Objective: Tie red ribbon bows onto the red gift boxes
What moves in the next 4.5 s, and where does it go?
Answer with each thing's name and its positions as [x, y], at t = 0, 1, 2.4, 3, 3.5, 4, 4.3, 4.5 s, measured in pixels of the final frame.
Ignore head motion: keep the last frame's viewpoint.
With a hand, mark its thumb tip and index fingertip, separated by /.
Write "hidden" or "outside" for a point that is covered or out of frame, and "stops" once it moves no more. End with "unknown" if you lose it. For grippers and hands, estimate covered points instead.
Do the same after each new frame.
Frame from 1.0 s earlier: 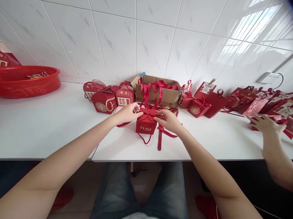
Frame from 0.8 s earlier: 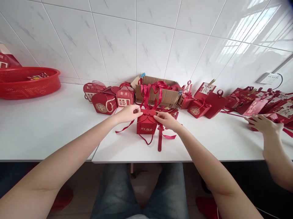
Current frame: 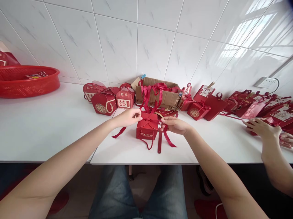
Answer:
red satin ribbon: [149, 120] [149, 120] [147, 117] [151, 115] [148, 116] [149, 117] [151, 115] [150, 113]
left hand: [142, 119]/[137, 119] [142, 118]/[136, 119] [143, 120]/[136, 120] [154, 110]/[151, 113] [146, 118]/[144, 117] [146, 116]/[146, 118] [152, 111]/[155, 109] [150, 110]/[147, 111]
right hand: [160, 121]/[161, 124] [160, 126]/[161, 128] [152, 114]/[147, 114] [151, 115]/[153, 115] [149, 119]/[148, 118] [149, 118]/[148, 121] [148, 119]/[148, 122] [148, 116]/[148, 123]

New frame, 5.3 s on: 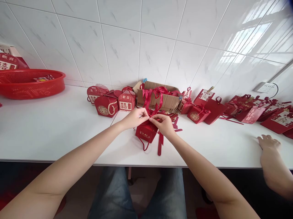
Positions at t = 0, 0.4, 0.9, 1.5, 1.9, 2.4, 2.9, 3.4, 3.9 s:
right hand: [149, 119]/[150, 121] [149, 119]/[150, 120] [150, 121]/[148, 120] [151, 120]/[150, 122] [151, 119]/[150, 121] [152, 119]/[150, 120] [153, 116]/[154, 115] [150, 121]/[149, 116] [155, 124]/[149, 115]

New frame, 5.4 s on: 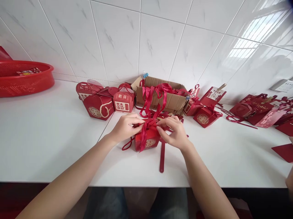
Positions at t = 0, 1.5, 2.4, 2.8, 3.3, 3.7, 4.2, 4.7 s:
red satin ribbon: [150, 123] [144, 127] [148, 125] [148, 128] [147, 129] [147, 133] [147, 131] [148, 130]
left hand: [144, 124]/[146, 126] [138, 123]/[139, 126] [144, 125]/[145, 124] [146, 130]/[145, 131] [145, 125]/[141, 130] [142, 124]/[138, 129] [144, 126]/[139, 131] [144, 126]/[139, 131]
right hand: [159, 129]/[157, 130] [158, 127]/[144, 126] [159, 126]/[145, 122] [154, 130]/[146, 129] [157, 129]/[146, 130] [159, 131]/[146, 134] [152, 130]/[155, 128] [155, 125]/[157, 130]

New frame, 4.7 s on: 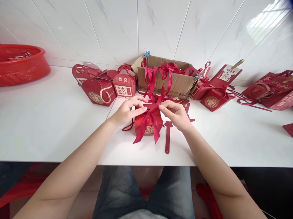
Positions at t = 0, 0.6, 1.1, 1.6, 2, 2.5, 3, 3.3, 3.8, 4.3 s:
red gift box with cord handle: [147, 122] [150, 124] [151, 126] stops
red satin ribbon: [151, 113] [152, 114] [154, 116] [154, 117] [155, 118] [154, 120] [154, 118] stops
right hand: [159, 107]/[160, 113] [162, 111]/[163, 114] [162, 107]/[165, 115] [159, 113]/[163, 119] [156, 110]/[170, 119] [152, 115]/[167, 121] [155, 113]/[168, 122] [156, 113]/[169, 121] [156, 112]/[168, 121] [156, 109]/[169, 118]

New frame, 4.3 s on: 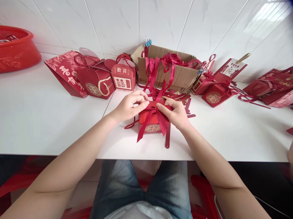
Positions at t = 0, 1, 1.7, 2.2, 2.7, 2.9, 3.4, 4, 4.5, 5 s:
red gift box with cord handle: [152, 120] [154, 118] [163, 110] [200, 103] [223, 98] stops
red satin ribbon: [154, 110] [156, 110] [165, 101] [205, 95] [231, 91] stops
red floral gift pouch: [66, 73] [66, 73] [66, 73] [66, 73] [66, 73] [66, 73] outside [152, 102] [151, 96] [151, 101]
left hand: [150, 102]/[141, 110] [139, 88]/[148, 93] [139, 88]/[146, 94] [141, 89]/[146, 95] [129, 90]/[122, 80] [90, 74]/[59, 59] [22, 59]/outside [143, 99]/[142, 93] [141, 106]/[145, 88] [147, 111]/[149, 112]
right hand: [158, 103]/[170, 112] [175, 117]/[163, 93] [175, 122]/[166, 94] unknown

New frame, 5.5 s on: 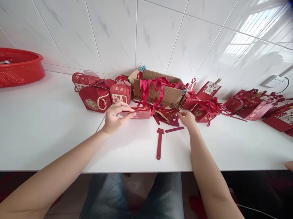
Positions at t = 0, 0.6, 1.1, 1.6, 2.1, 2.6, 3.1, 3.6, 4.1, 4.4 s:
red floral gift pouch: [140, 113] [142, 113] [143, 113] [141, 106] stops
dark red handle strip: hidden hidden [177, 113] [176, 114] [180, 112] [166, 136] [165, 135] [162, 129] [163, 128] [162, 124]
left hand: [135, 114]/[134, 112] [138, 116]/[136, 114] [138, 115]/[137, 114] [142, 97]/[138, 93] [133, 105]/[117, 86] [150, 122]/[151, 122] [152, 128]/[151, 129] [151, 130]/[150, 132] [152, 127]/[149, 130] [150, 125]/[147, 128]
right hand: [178, 112]/[178, 114] [171, 115]/[173, 116] [174, 118]/[175, 118] [175, 117]/[175, 115] [175, 116]/[176, 114] [156, 129]/[155, 132] [152, 130]/[151, 130] [149, 132]/[149, 128] [148, 131]/[150, 128] [146, 128]/[149, 127]

